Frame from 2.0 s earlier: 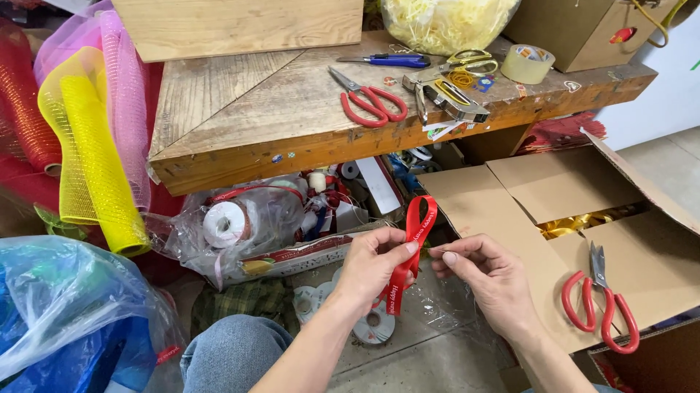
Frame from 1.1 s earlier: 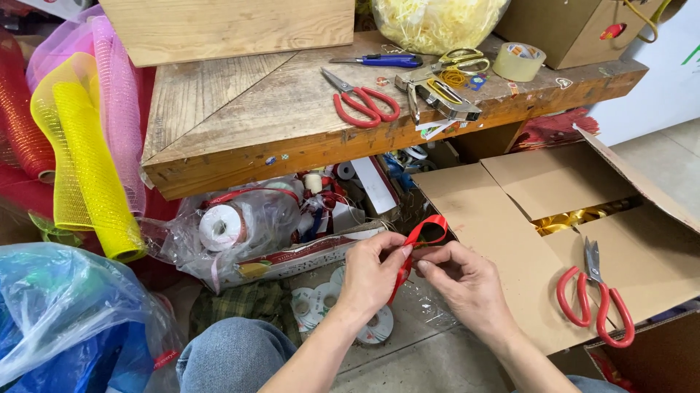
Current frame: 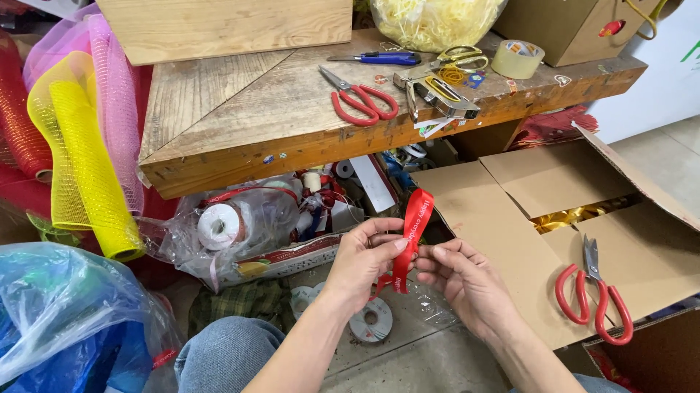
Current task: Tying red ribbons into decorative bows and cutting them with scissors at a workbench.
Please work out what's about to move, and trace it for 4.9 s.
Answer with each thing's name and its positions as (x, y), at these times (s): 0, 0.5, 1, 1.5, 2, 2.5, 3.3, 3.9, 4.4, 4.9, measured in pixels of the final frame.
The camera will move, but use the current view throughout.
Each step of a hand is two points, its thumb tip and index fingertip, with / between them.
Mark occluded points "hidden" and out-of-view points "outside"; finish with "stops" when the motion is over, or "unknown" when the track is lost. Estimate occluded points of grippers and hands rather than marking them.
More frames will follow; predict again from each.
red ribbon with white lettering: (409, 248) (419, 251) (422, 256) (577, 205) (407, 355) (419, 348) (431, 263) (435, 263) (428, 260) (422, 260)
left hand: (406, 244)/(406, 226) (416, 248)/(406, 220) (419, 256)/(407, 221) (444, 282)/(427, 265) (396, 246)/(395, 217) (449, 295)/(452, 322) (406, 251)/(392, 231) (409, 259)/(416, 239) (411, 261)/(419, 240) (413, 264)/(422, 242)
right hand: (435, 252)/(433, 255) (427, 253)/(427, 259) (427, 255)/(422, 246) (595, 194)/(612, 196) (398, 392)/(392, 383) (404, 383)/(393, 374) (439, 258)/(433, 251) (441, 255)/(433, 249) (434, 255)/(430, 249) (428, 260)/(423, 250)

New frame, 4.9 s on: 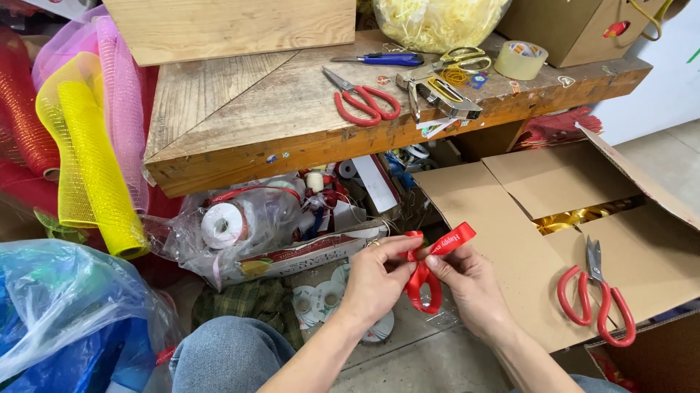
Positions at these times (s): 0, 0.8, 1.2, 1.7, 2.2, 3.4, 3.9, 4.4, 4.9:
red ribbon with white lettering: (424, 261) (454, 264) (465, 277) (455, 265) (452, 263) (439, 263) (437, 265) (529, 225) (532, 254)
left hand: (416, 265)/(425, 242) (411, 266)/(415, 237) (426, 275)/(431, 275) (419, 278)/(432, 243) (422, 282)/(432, 230) (423, 282)/(435, 243) (423, 283)/(440, 248) (449, 308)/(455, 277) (410, 303)/(416, 299)
right hand: (430, 260)/(426, 251) (450, 268)/(446, 264) (469, 282)/(462, 280) (451, 265)/(444, 267) (452, 260)/(443, 258) (439, 261)/(433, 256) (427, 267)/(421, 259) (526, 212)/(529, 211) (539, 268)/(514, 258)

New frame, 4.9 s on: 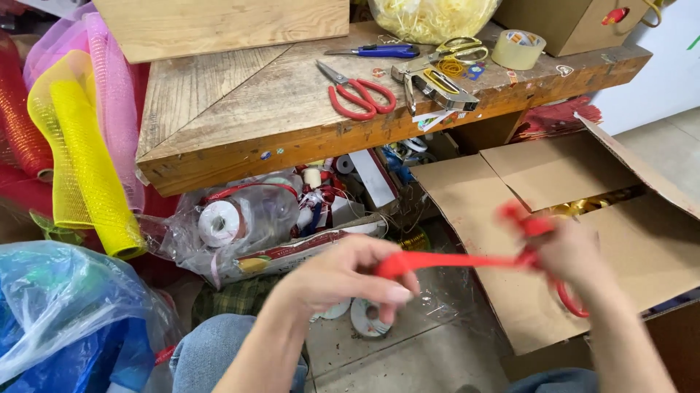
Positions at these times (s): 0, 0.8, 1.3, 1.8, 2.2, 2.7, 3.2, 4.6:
red ribbon with white lettering: (529, 246) (415, 369) (426, 272) (432, 263) (430, 262) (429, 261) (422, 262) (444, 260)
left hand: (406, 297)/(411, 294) (461, 326)/(462, 342) (396, 237)/(402, 238) (400, 251)/(400, 243) (408, 262)/(411, 238) (411, 263)/(415, 234) (409, 267)/(418, 237) (402, 255)/(397, 243)
right hand: (537, 259)/(512, 250) (393, 378)/(382, 368) (423, 274)/(421, 266) (434, 257)/(426, 250) (433, 257)/(426, 250) (432, 254)/(427, 249) (424, 261)/(418, 256) (442, 261)/(434, 254)

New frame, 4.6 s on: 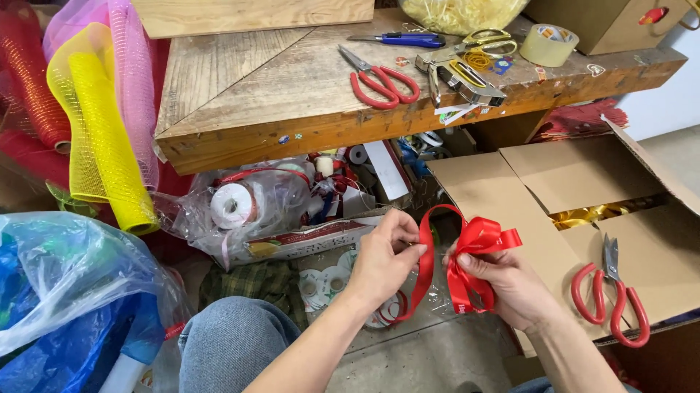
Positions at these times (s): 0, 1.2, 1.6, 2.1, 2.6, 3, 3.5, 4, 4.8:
red ribbon with white lettering: (462, 258) (450, 257) (444, 262) (497, 233) (440, 304) (432, 308) (430, 279) (456, 260) (453, 257)
left hand: (419, 249)/(415, 237) (431, 262)/(441, 228) (429, 266)/(453, 235) (443, 272)/(427, 232) (409, 227)/(421, 216) (405, 276)/(407, 304) (424, 237)/(429, 243) (414, 236)/(417, 274) (408, 225)/(417, 220)
right hand: (460, 259)/(451, 251) (456, 254)/(444, 248) (441, 262)/(434, 250) (486, 223)/(489, 222) (446, 315)/(412, 303) (416, 324)/(413, 323) (429, 293)/(420, 292) (448, 261)/(441, 244) (459, 260)/(451, 251)

